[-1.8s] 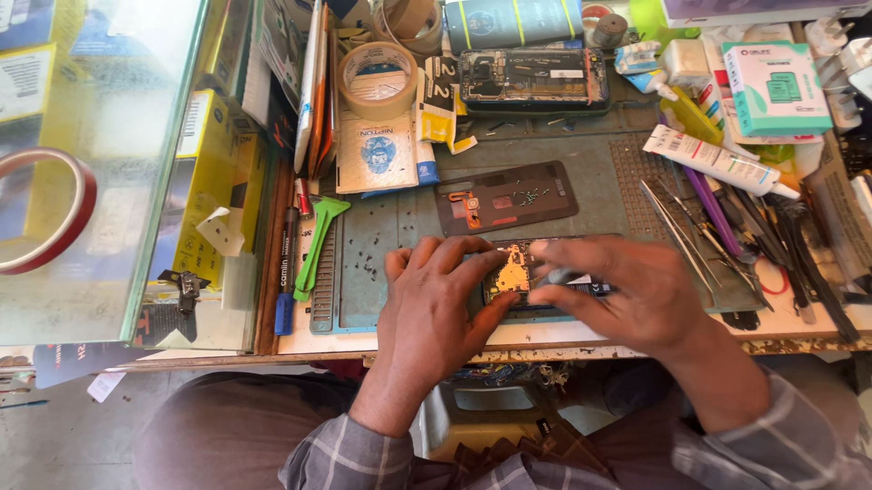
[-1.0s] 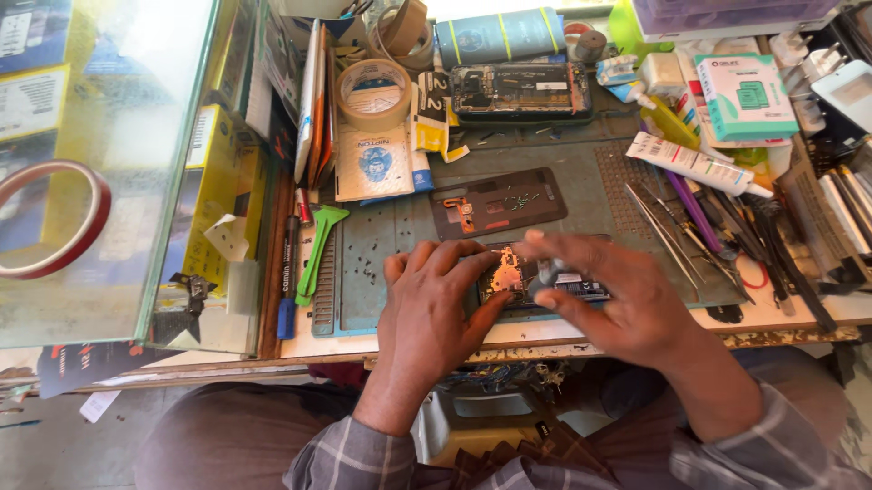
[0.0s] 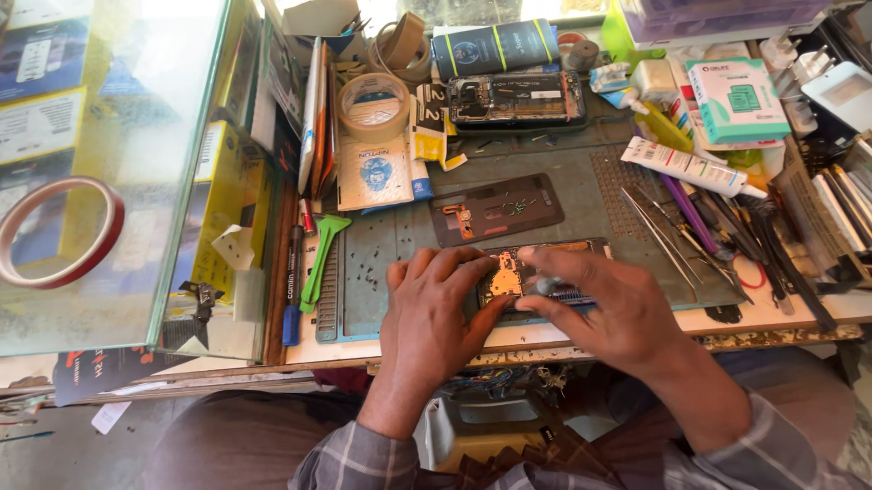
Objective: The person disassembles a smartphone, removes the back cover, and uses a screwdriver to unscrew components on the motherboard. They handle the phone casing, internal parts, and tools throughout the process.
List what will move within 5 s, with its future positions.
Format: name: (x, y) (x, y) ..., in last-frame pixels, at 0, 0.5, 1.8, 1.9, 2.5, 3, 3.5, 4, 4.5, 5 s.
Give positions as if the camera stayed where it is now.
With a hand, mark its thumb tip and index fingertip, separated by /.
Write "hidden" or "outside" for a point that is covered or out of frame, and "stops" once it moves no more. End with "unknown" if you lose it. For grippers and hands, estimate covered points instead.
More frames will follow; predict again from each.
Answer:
silver precision screwdriver: (544, 286) (550, 276) (565, 154) (564, 157) (562, 233) (542, 246) (530, 246) (539, 242) (525, 254) (568, 212)
left hand: (506, 301)/(491, 258) (504, 301)/(489, 258) (505, 301)/(484, 255) (504, 302)/(483, 255) (487, 287)/(479, 265) (484, 287)/(478, 275) (479, 286)/(482, 274) (479, 285)/(482, 273) (478, 284)/(482, 275) (502, 299)/(480, 251)
right hand: (531, 311)/(526, 245) (540, 300)/(535, 239) (552, 168)/(565, 107) (553, 168)/(567, 109) (557, 249)/(577, 183) (537, 265)/(551, 200) (525, 268)/(537, 203) (529, 263)/(546, 196) (521, 273)/(523, 207) (552, 231)/(575, 161)

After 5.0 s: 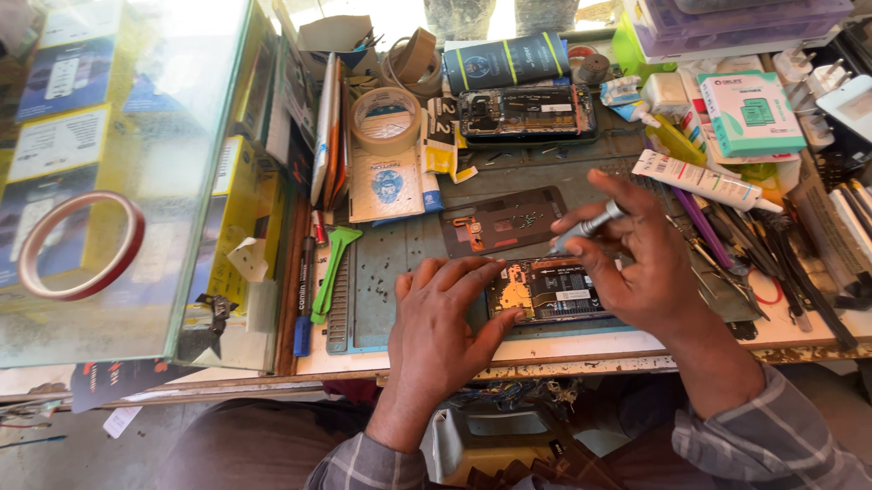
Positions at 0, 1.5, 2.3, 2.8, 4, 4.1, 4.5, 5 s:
silver precision screwdriver: (586, 227) (499, 229) (499, 233) (503, 237) (503, 233) (505, 237) (502, 230) (591, 150)
left hand: (518, 314)/(496, 264) (508, 304)/(478, 280) stops
right hand: (570, 245)/(595, 176) (493, 256)/(482, 190) (495, 248)/(478, 196) (494, 254)/(484, 197) (493, 266)/(486, 194) (494, 261)/(481, 196) (495, 268)/(482, 192) (577, 173)/(601, 94)

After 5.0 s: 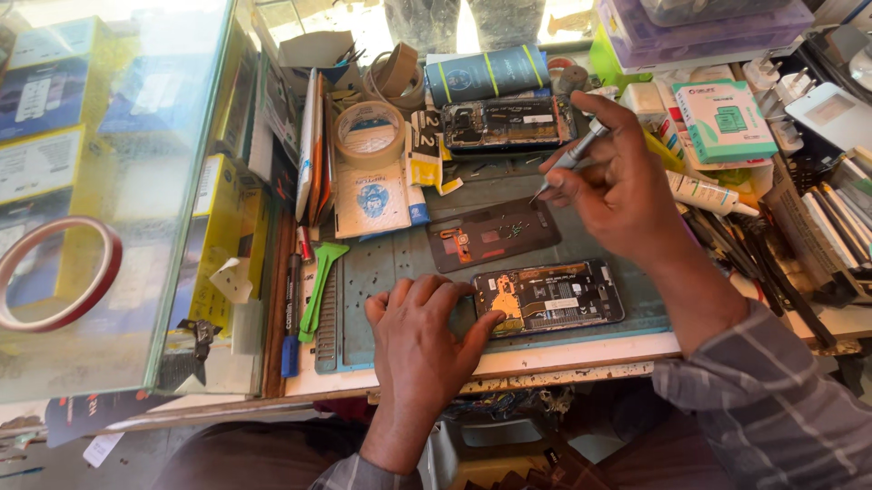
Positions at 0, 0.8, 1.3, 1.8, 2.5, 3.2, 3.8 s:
silver precision screwdriver: (570, 158) (534, 172) (526, 204) (510, 240) (511, 240) (505, 258) (496, 272)
left hand: (497, 319)/(466, 294) (493, 314)/(467, 292) (487, 303)/(465, 289) (477, 295)/(467, 294) (473, 292)/(470, 284) (464, 305)/(460, 284) (464, 305)/(459, 286)
right hand: (557, 181)/(577, 104) (525, 189)/(530, 134) (518, 223)/(525, 165) (507, 261)/(514, 219) (511, 259)/(517, 213) (500, 286)/(485, 229) (494, 301)/(475, 248)

